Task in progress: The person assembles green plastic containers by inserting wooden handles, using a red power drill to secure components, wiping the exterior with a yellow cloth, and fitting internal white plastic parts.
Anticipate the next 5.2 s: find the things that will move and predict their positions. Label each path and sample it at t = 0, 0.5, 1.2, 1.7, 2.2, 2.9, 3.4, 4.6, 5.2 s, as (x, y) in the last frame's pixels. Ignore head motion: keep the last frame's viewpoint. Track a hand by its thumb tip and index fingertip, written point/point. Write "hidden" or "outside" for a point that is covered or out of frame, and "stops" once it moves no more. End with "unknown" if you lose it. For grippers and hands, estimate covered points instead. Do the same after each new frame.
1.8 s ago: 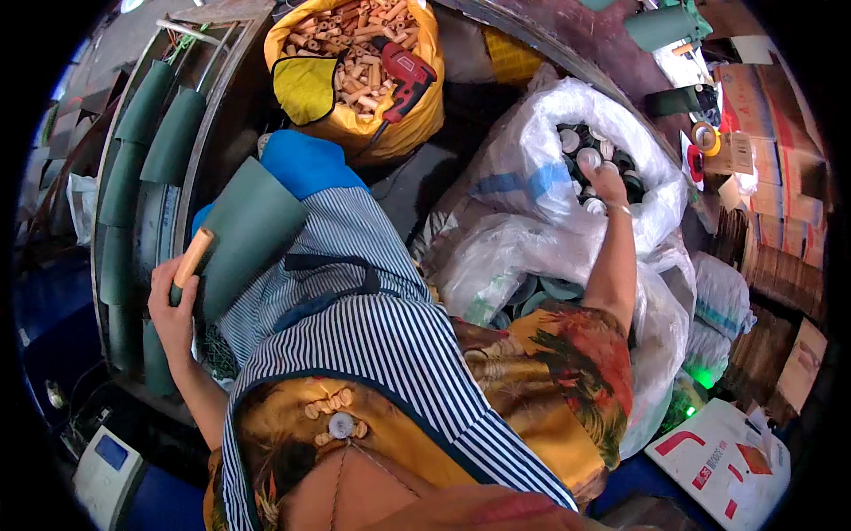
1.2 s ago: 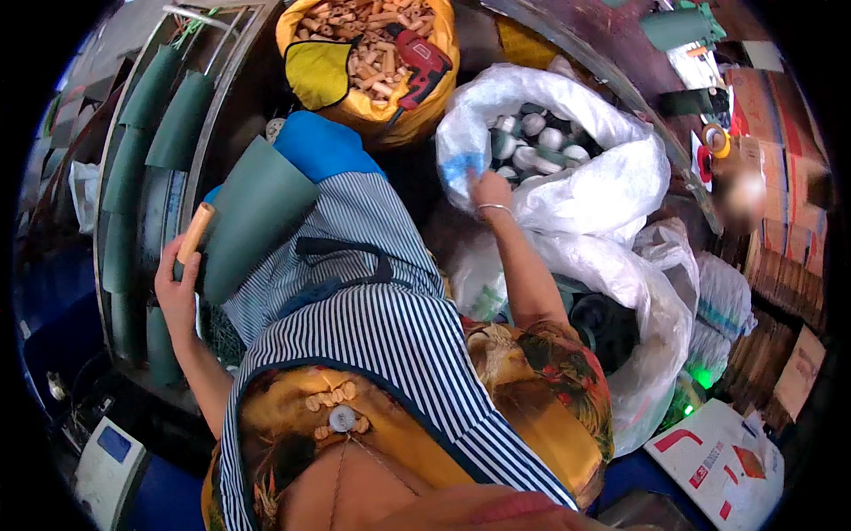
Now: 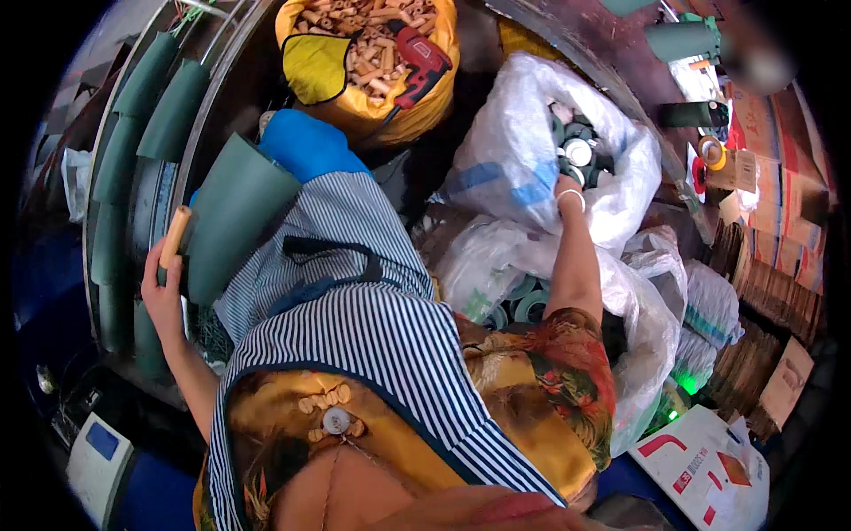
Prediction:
green jug with wooden handle: (237, 215) (233, 217) (288, 222) (271, 230) (262, 228) (348, 57) stops
white sack of stoppers: (558, 153) (547, 149) (544, 149) (545, 154) (545, 151) (547, 157) (614, 192) (570, 185) (570, 185)
left hand: (175, 257)/(165, 242) (173, 258)/(165, 243) (217, 236)/(213, 210) (226, 227)/(235, 203) (222, 215)/(226, 183) (478, 134)/(454, 123) (577, 145)/(594, 127) (486, 133)/(499, 122) unknown
right hand: (553, 178)/(555, 180) (515, 174)/(521, 181) (517, 175)/(524, 183) (514, 176)/(519, 180) (512, 177)/(518, 184) (600, 182)/(640, 190) (694, 271)/(690, 266) (503, 83)/(517, 80) (522, 77)/(532, 83)

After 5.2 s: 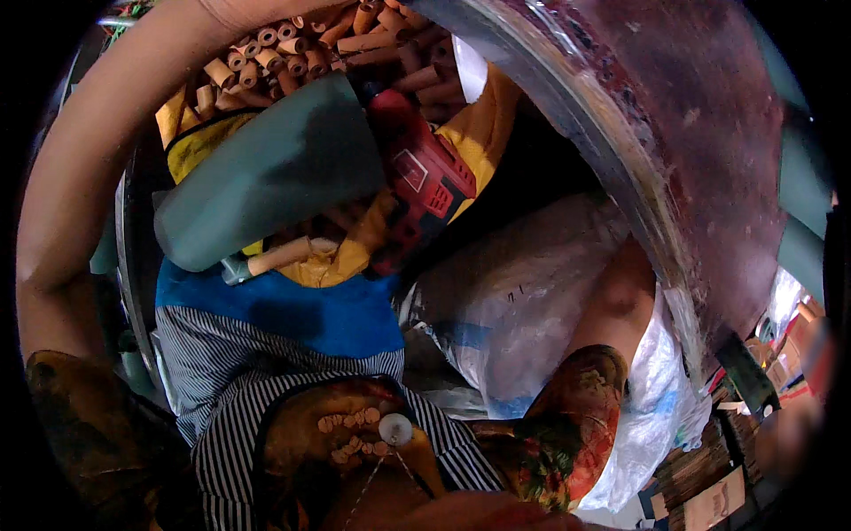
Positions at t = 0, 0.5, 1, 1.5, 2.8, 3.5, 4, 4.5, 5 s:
green jug with wooden handle: (273, 173) (273, 173) (273, 173) (273, 173) (273, 173) (286, 172) (184, 411) (204, 494) (192, 477)
white sack of stoppers: (565, 332) (565, 332) (565, 332) (556, 315) (523, 321) (520, 355) stops
green and white stopper: hidden hidden hidden hidden hidden (491, 264) (288, 478) outside outside
right hand: (599, 152)/(609, 161) (620, 180)/(628, 192) (624, 196)/(625, 211) (502, 323)/(531, 289) (520, 359)/(537, 351) (492, 281)/(508, 280) (337, 501)/(341, 502) outside (267, 515)/outside

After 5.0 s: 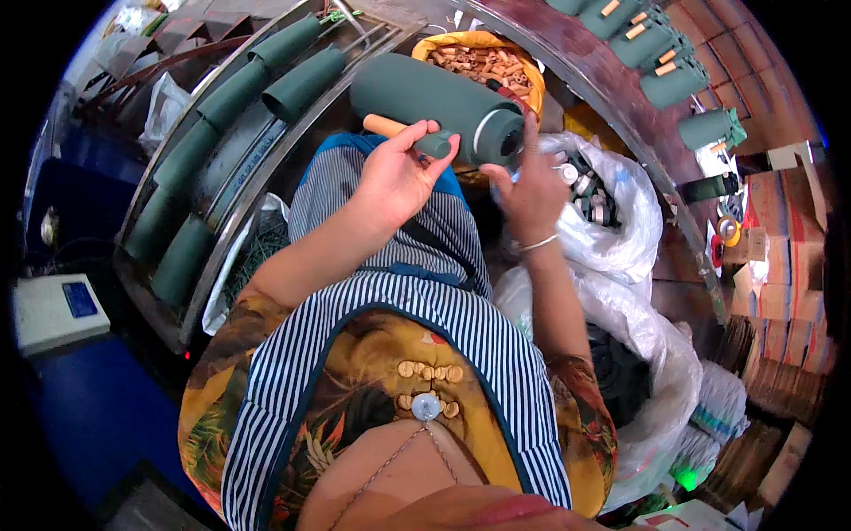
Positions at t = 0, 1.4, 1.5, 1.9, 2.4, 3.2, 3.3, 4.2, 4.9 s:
green jug with wooden handle: (433, 106) (369, 159) (360, 157) (351, 169) (390, 175) (369, 157) (359, 159) (356, 161) (343, 159)
round green base cap: hidden (548, 212) (461, 183) (434, 135) (484, 139) hidden hidden hidden hidden
left hand: (421, 123)/(428, 124) (310, 156)/(309, 139) (296, 161)/(293, 143) (272, 167)/(273, 152) (326, 112)/(334, 125) (325, 186)/(328, 165) (323, 201)/(316, 170) (337, 215)/(310, 163) (336, 208)/(311, 154)
right hand: (482, 169)/(525, 119) (542, 224)/(563, 199) (469, 199)/(487, 170) (448, 148)/(447, 119) (482, 196)/(474, 146) (434, 139)/(435, 130) (392, 163)/(387, 151) (328, 198)/(323, 190) (331, 190)/(321, 184)

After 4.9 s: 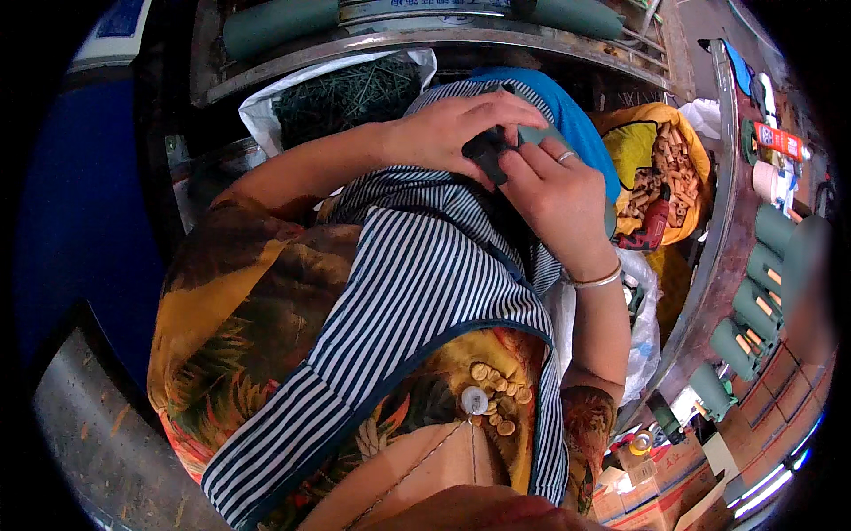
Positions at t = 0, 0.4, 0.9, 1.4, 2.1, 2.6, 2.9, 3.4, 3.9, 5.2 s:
green jug with wooden handle: (548, 157) (553, 180) (634, 200) (605, 170) (635, 225) (752, 354) (756, 327) (753, 359) stops
green plastic jug body: hidden hidden hidden hidden hidden hidden hidden hidden (276, 181) (309, 228)
left hand: (492, 187)/(538, 128) (484, 181)/(518, 137) (592, 189)/(630, 150) (631, 104)/(637, 87) (603, 228)/(624, 241) (706, 246)/(740, 241) (497, 84)/(510, 77) (202, 253)/(202, 244) (318, 351)/(320, 345) (294, 261)/(300, 251)
right hand: (512, 179)/(513, 166) (625, 227)/(625, 223) (574, 177)/(640, 133) (620, 260)/(635, 246) (633, 240)/(621, 215) (686, 341)/(687, 336) (735, 337)/(729, 337) (727, 256)/(725, 268) (714, 149)/(726, 143) (604, 104)/(594, 81)

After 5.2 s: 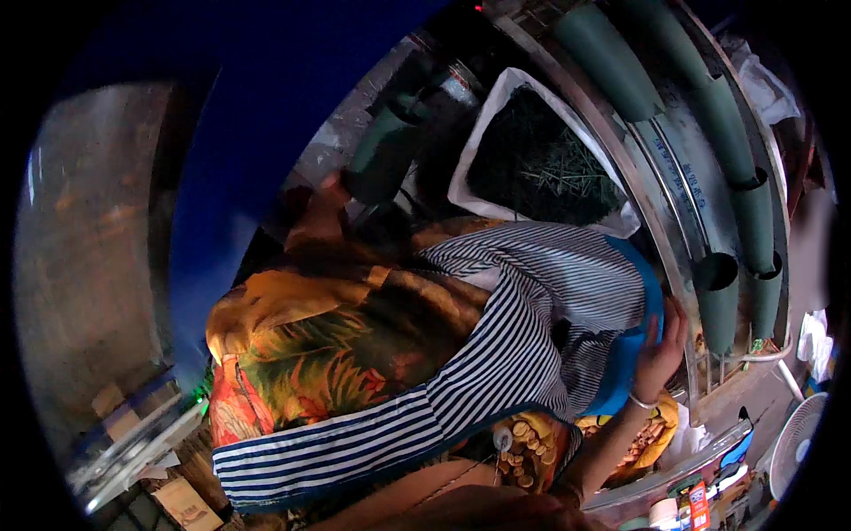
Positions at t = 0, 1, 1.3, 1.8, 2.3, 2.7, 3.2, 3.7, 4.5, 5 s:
green plastic jug body: (386, 149) (558, 146) (613, 140) (694, 185) (701, 222) stops
green plastic jug body: (605, 60) (605, 60) (605, 60) (605, 60) (605, 60) (665, 44) (668, 111) (638, 96) (646, 72) hidden
yellow cloth with dark backing: (642, 406) (642, 406) (642, 406) (642, 406) (642, 406) (642, 406) (642, 406) (642, 406) (630, 401) (718, 340)
left hand: (347, 155)/(358, 154) (553, 101)/(560, 120) (575, 73)/(580, 90) (672, 110)/(659, 106) (618, 78)/(624, 73) outside (657, 43)/(669, 32) (620, 29)/(635, 22) (663, 43)/(659, 18) unknown
right hand: (655, 316)/(667, 298) (562, 214)/(608, 184) (630, 354)/(645, 354) (595, 364)/(608, 365) (599, 361)/(611, 361) (602, 356)/(614, 356) (604, 346)/(616, 347) (616, 353)/(628, 358) (640, 416)/(636, 409) (718, 353)/(722, 350)

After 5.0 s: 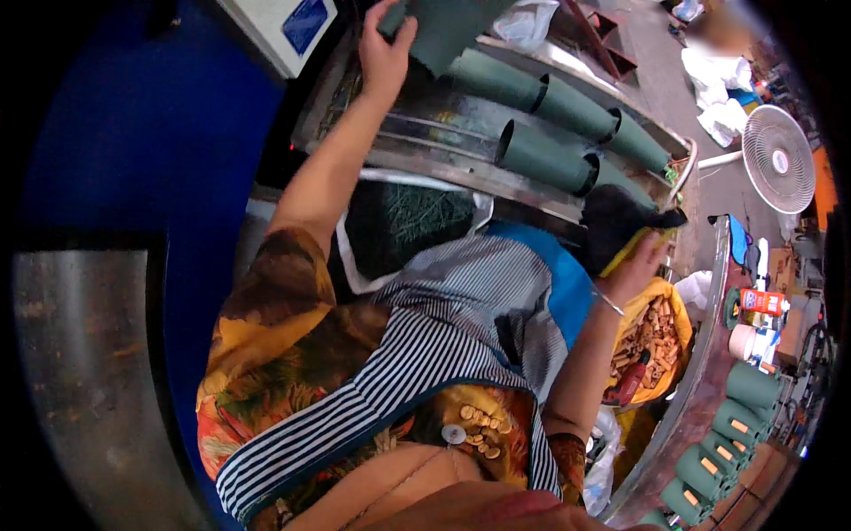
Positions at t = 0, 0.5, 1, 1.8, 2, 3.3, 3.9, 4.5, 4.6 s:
green plastic jug body: (449, 27) (499, 73) (536, 125) (626, 312) (607, 348) (553, 346) (532, 336) stops
yellow cloth with dark backing: (625, 228) (584, 36) (525, 200) (633, 393) (653, 380) (611, 342) stops
red power drill: (630, 381) (630, 381) (630, 381) (630, 381) (630, 386) (628, 416) (583, 402) stops
left hand: (411, 22)/(395, 1) (508, 145)/(482, 110) (440, 112)/(472, 125) (546, 318)/(557, 305) (569, 296)/(578, 278) (551, 269)/(551, 284) (529, 279)/(526, 293) stops
right hand: (644, 232)/(651, 223) (534, 44)/(570, 27) (536, 153)/(515, 132) (646, 372)/(643, 359) (641, 377)/(644, 371) (613, 438)/(614, 421) (604, 435)/(576, 413) stops

